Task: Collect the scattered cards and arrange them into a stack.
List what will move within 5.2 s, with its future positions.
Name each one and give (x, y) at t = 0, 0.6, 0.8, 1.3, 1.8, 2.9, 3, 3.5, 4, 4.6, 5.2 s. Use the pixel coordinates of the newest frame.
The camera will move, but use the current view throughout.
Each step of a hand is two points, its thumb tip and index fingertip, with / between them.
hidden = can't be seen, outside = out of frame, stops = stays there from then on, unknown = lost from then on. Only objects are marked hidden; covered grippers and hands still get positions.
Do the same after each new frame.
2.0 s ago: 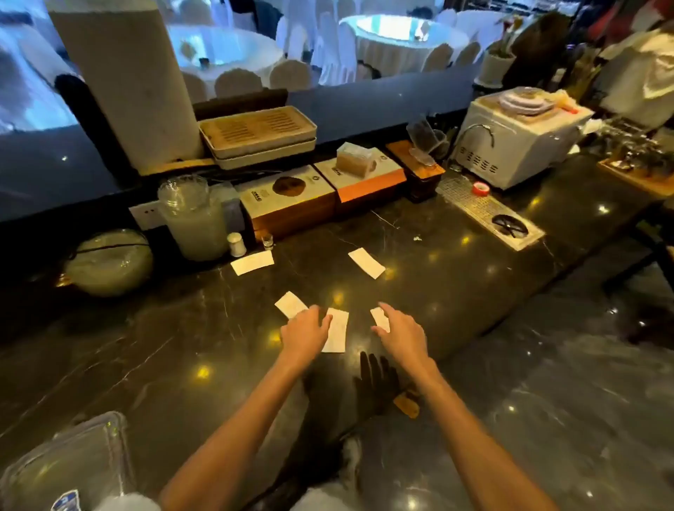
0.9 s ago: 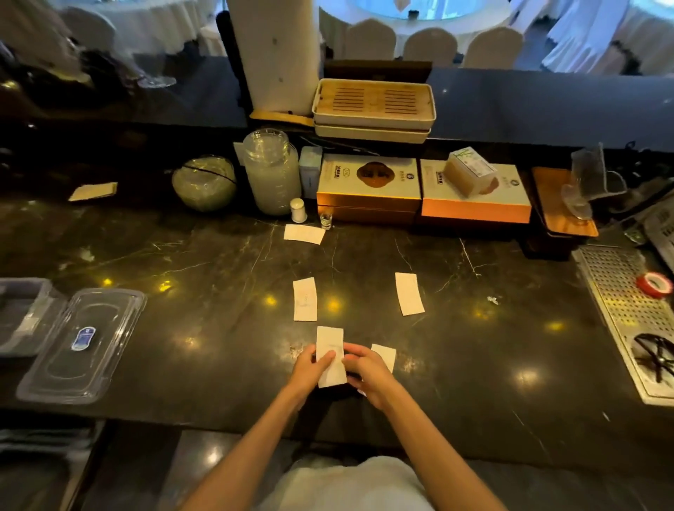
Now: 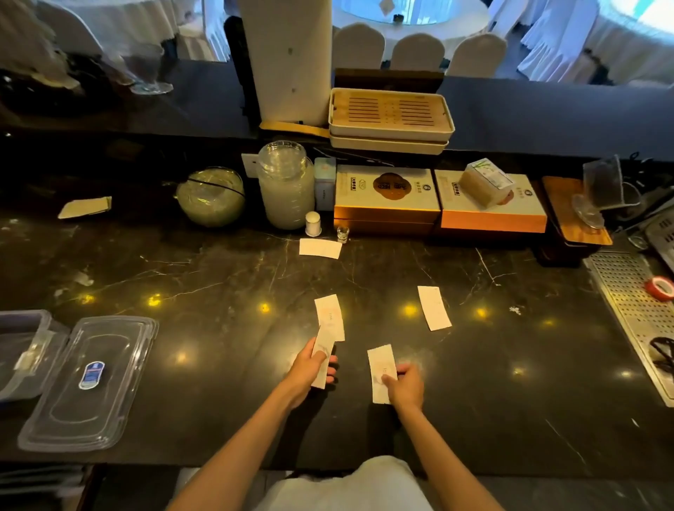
white paper card: (322, 356) (270, 346) (260, 345) hidden hidden hidden hidden hidden hidden hidden hidden
white paper card: (382, 373) (274, 335) (274, 332) (267, 316) (277, 326) hidden hidden hidden hidden hidden hidden
white paper card: (330, 316) (330, 316) (330, 316) (324, 313) (317, 298) (342, 306) (333, 304) hidden hidden hidden hidden
white paper card: (434, 308) (434, 308) (434, 308) (434, 308) (434, 308) (421, 305) (401, 303) (299, 292) (250, 293) (246, 301) hidden
white paper card: (320, 248) (320, 248) (320, 248) (320, 248) (320, 248) (320, 248) (320, 248) (320, 248) (315, 247) (289, 277) (239, 359)
left hand: (326, 352)/(326, 336) (267, 312)/(298, 330) (269, 300)/(298, 324) (267, 292)/(281, 303) (279, 297)/(295, 321) (351, 299)/(353, 286) (340, 296)/(339, 283) (302, 280)/(300, 281) (253, 285)/(252, 270) (249, 278)/(250, 284) (246, 321)/(260, 348)
right hand: (384, 378)/(396, 373) (290, 327)/(289, 323) (281, 319)/(279, 317) (326, 292)/(334, 293) (327, 308)/(332, 305) (424, 310)/(433, 313) (410, 306)/(414, 308) (310, 296)/(304, 301) (323, 238)/(322, 238) (283, 272)/(293, 272) (230, 348)/(227, 338)

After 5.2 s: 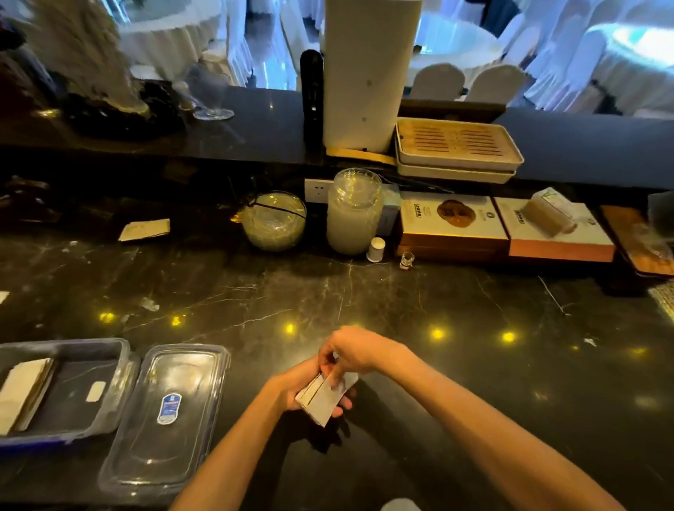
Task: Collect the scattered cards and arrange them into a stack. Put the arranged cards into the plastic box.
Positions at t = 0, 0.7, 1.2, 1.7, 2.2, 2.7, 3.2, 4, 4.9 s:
white paper card: (327, 394) (225, 442) (79, 412) (29, 286) (96, 249) (154, 234) (159, 246) hidden hidden
left hand: (339, 354)/(354, 383) (216, 408)/(242, 418) (42, 371)/(95, 374) outside (62, 240)/(59, 222) (130, 224)/(130, 218) (135, 238)/(133, 225) (135, 236)/(141, 218) (140, 239)/(144, 220)
right hand: (333, 384)/(327, 373) (198, 498)/(204, 434) outside/(18, 415) (14, 295)/(34, 279) (89, 245)/(92, 228) (154, 223)/(158, 219) (161, 237)/(170, 228) (163, 238)/(167, 220) (160, 240)/(157, 217)

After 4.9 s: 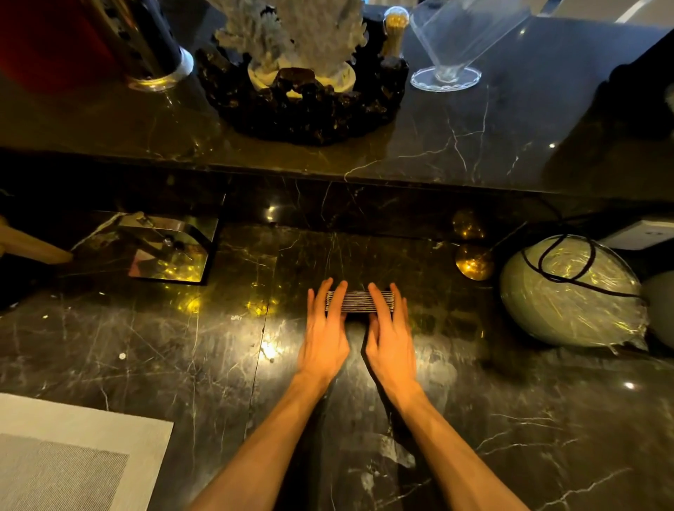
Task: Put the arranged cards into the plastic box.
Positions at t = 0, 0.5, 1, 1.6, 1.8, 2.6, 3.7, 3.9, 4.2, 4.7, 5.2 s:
stack of white cards: (359, 301) (358, 301) (357, 315) (348, 482) outside outside outside outside outside outside outside
left hand: (340, 315)/(341, 283) (339, 317)/(341, 283) (336, 331)/(342, 301) (330, 506)/(283, 429) outside/(274, 465) outside outside outside outside outside outside
right hand: (374, 320)/(372, 284) (373, 320)/(373, 285) (374, 327)/(367, 300) outside/(373, 465) outside outside outside outside outside outside outside

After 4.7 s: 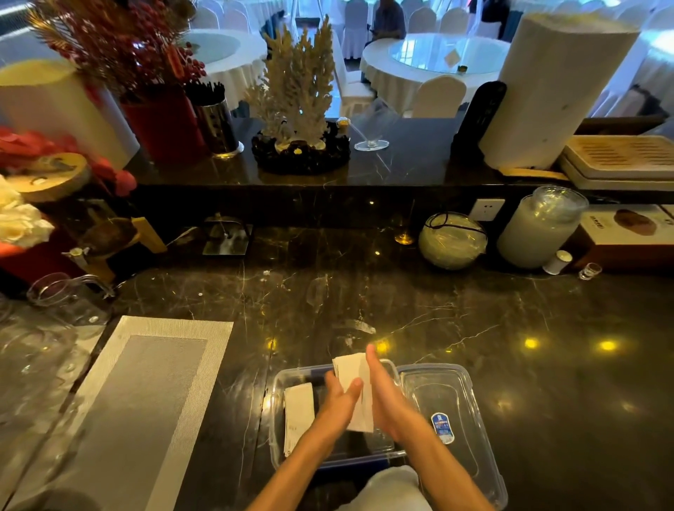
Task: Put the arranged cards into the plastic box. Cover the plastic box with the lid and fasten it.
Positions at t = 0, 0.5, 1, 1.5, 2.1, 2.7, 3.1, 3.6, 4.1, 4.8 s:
stack of white cards: (355, 391) (364, 414) (383, 419) stops
left hand: (357, 376)/(339, 367) (365, 401)/(359, 399) (383, 405)/(367, 398) (373, 399)/(366, 394) (375, 408)/(384, 411) (339, 411)/(337, 395) (331, 408)/(324, 398) (267, 398)/(257, 382) (282, 383)/(269, 371) (441, 383)/(431, 375)
right hand: (370, 347)/(343, 365) (411, 381)/(402, 390) (405, 393)/(398, 390) (406, 394)/(389, 391) (404, 393)/(385, 393) (397, 419)/(399, 387) (395, 418)/(401, 387) (412, 406)/(394, 402) (451, 411)/(433, 405) (482, 493)/(466, 493)

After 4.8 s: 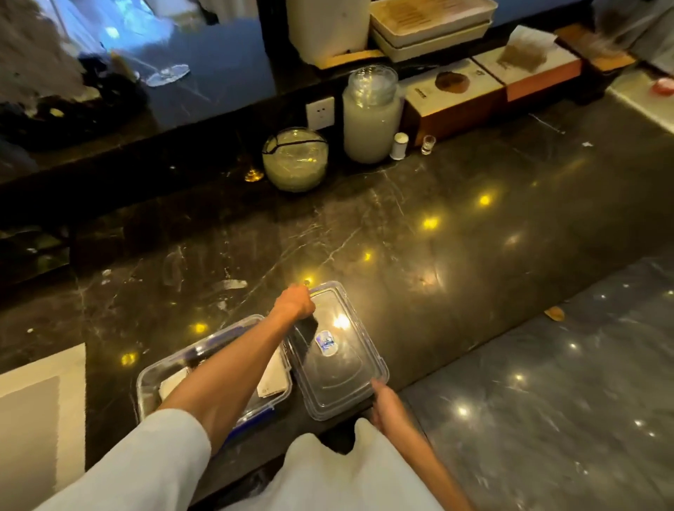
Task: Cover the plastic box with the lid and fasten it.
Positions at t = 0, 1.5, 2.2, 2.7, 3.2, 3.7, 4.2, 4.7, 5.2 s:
clear plastic lid with blue sticker: (330, 347) (206, 385) (204, 388) (212, 383) stops
left hand: (310, 305)/(305, 301) (144, 411)/(134, 410) (163, 391)/(132, 355) (192, 352)/(187, 340) (189, 354)/(188, 344) (187, 346)/(193, 332) stops
right hand: (361, 379)/(354, 384) (252, 356)/(265, 323) (245, 356)/(261, 321) (220, 361)/(234, 325) (221, 361)/(232, 326) (222, 360)/(233, 324) (236, 436)/(225, 382) (263, 426)/(225, 386) (255, 426)/(236, 386)

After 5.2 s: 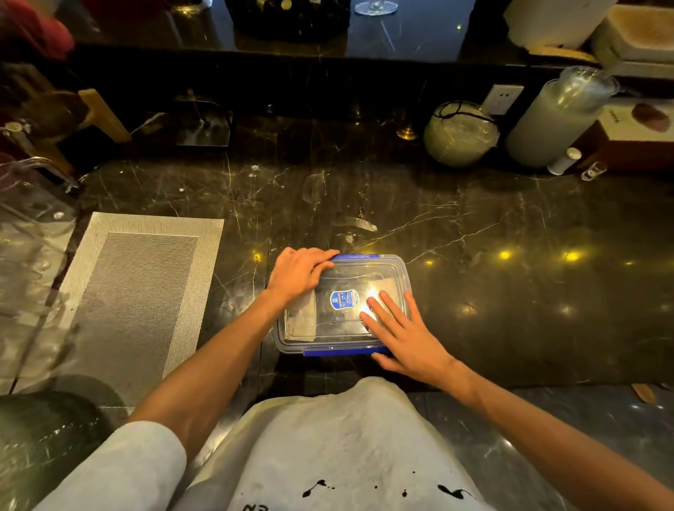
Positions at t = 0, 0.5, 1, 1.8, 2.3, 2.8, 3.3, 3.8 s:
stack of white cards: (383, 298) (383, 298) (381, 300) (379, 250) (374, 153) (366, 113) stops
clear plastic box with blue latches: (343, 306) (343, 306) (342, 302) (341, 253) (344, 158) (340, 116) stops
clear plastic lid with blue sticker: (344, 300) (345, 301) (342, 297) (341, 250) (344, 154) (340, 113) stops
left hand: (329, 259)/(335, 246) (329, 261)/(334, 243) (301, 308)/(282, 279) (334, 294)/(317, 256) (337, 187)/(323, 161) (335, 142)/(322, 117) stops
right hand: (372, 355)/(364, 313) (370, 346)/(365, 312) (397, 307)/(399, 290) (366, 286)/(377, 257) (364, 182)/(372, 164) (359, 139)/(367, 121) (359, 137)/(367, 119) (357, 134)/(365, 119)

